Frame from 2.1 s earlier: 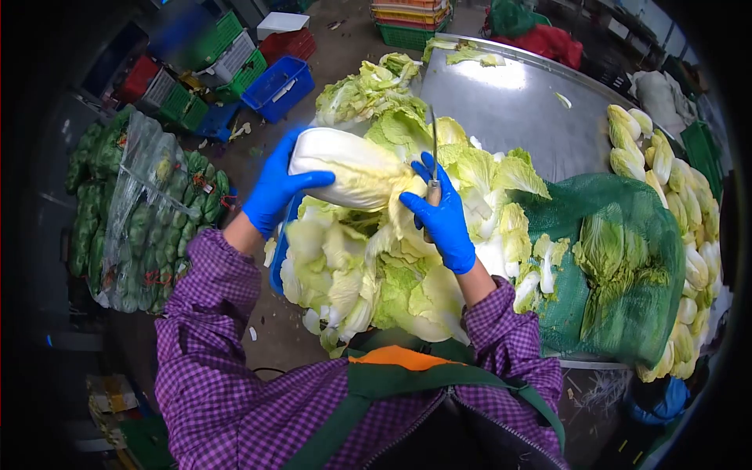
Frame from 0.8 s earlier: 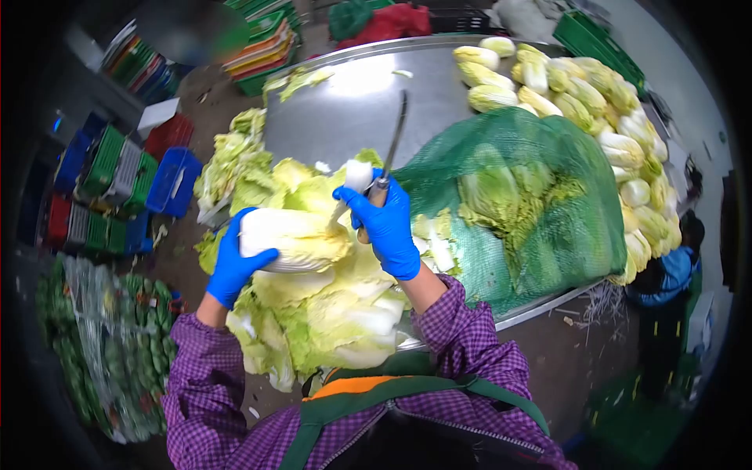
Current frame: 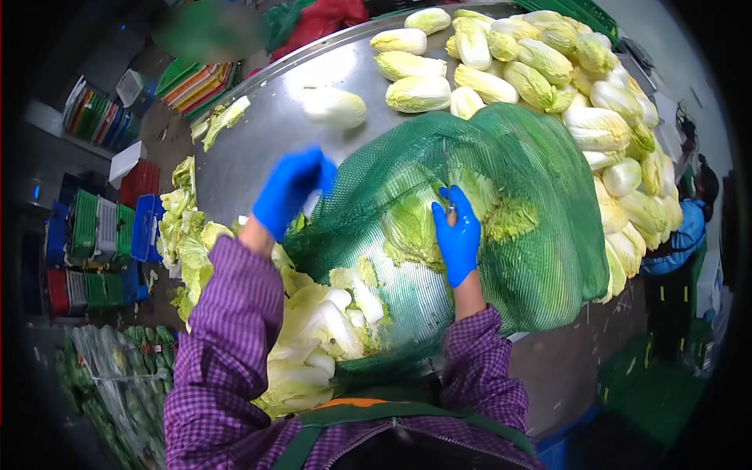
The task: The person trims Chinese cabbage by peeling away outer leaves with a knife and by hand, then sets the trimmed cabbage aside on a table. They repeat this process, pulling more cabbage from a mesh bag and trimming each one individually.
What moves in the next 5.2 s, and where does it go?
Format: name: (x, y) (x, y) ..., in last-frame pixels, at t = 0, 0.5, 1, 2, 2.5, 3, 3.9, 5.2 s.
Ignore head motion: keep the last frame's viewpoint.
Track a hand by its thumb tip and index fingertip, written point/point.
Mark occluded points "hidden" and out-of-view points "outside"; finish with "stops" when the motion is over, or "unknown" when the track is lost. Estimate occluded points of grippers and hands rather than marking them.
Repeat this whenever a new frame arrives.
curved knife with wooden handle: (450, 211) (442, 228) (293, 353) (248, 355) (252, 340) (254, 357) (208, 318) (229, 329)
small pale Chinese cabbage: (333, 108) (169, 191) stops
large leafy Chinese cabbage: (421, 223) (401, 267) (229, 359) (239, 348) (240, 344) (230, 354) (236, 351) (229, 351)
left hand: (312, 159)/(334, 163) (378, 239)/(400, 246) (212, 388)/(199, 337) (239, 372)/(210, 334) (236, 366)/(210, 330) (220, 382)/(196, 344) (207, 372)/(195, 341) (198, 374)/(194, 358)
right hand: (433, 208)/(451, 187) (412, 255)/(422, 239) (304, 383)/(297, 352) (254, 368)/(261, 363) (258, 354)/(266, 349) (242, 348)/(256, 361) (214, 349)/(222, 324) (231, 357)/(240, 336)

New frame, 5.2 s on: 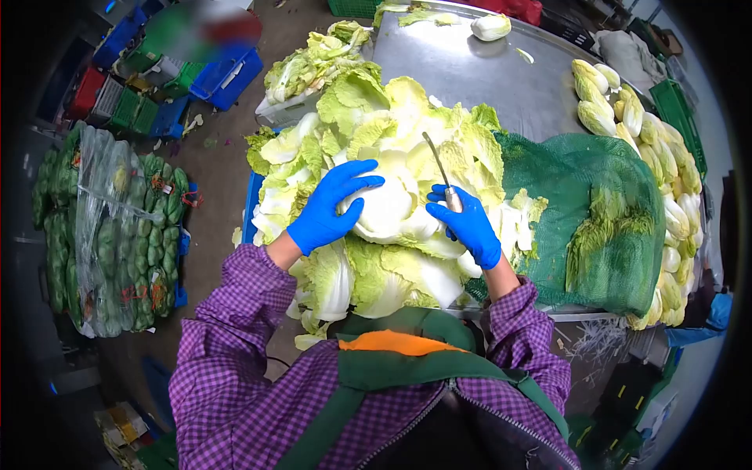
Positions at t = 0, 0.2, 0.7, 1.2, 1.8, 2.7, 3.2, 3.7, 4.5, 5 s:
curved knife with wooden handle: (443, 176) (411, 155) (419, 186) (410, 173) (434, 166) (406, 194) (395, 157) (429, 158) (443, 148) (423, 163)
large leafy Chinese cabbage: (385, 204) (384, 209) (368, 218) (376, 218) (352, 222) (324, 193) (343, 183) (344, 174) (340, 181) (365, 217)
left hand: (364, 206)/(381, 182) (365, 215)/(387, 187) (352, 230)/(370, 188) (357, 234)/(371, 184) (336, 229)/(337, 184) (307, 200)/(298, 173) (340, 223)/(333, 182) (323, 203)/(338, 187) (293, 198)/(348, 183) (347, 248)/(353, 205)
right hand: (429, 206)/(435, 192) (402, 188)/(413, 169) (387, 208)/(417, 170) (391, 210)/(405, 189) (424, 172)/(432, 162) (389, 225)/(408, 191) (367, 202)/(380, 200) (405, 190)/(409, 194) (421, 178)/(432, 165) (407, 194)/(399, 181)

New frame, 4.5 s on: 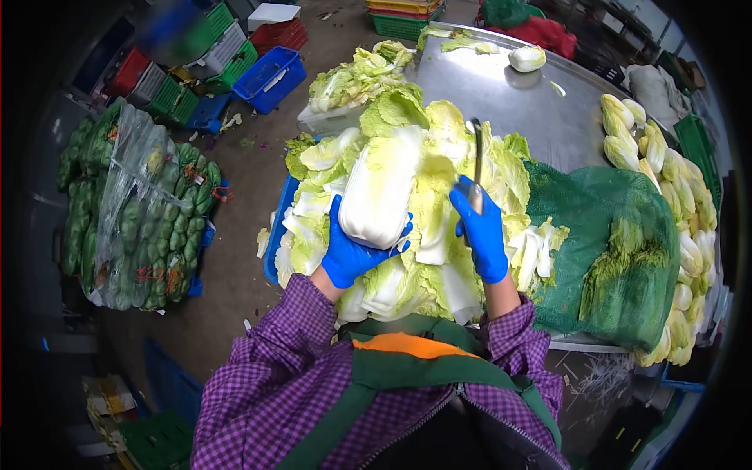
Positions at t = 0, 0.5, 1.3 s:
curved knife with wooden handle: (477, 168) (459, 178) (481, 164)
large leafy Chinese cabbage: (381, 188) (400, 223) (411, 245)
left hand: (334, 198)/(387, 191) (380, 249)/(388, 213) (383, 246)/(403, 228)
right hand: (455, 192)/(465, 183) (442, 204)/(435, 193) (462, 202)/(462, 197)

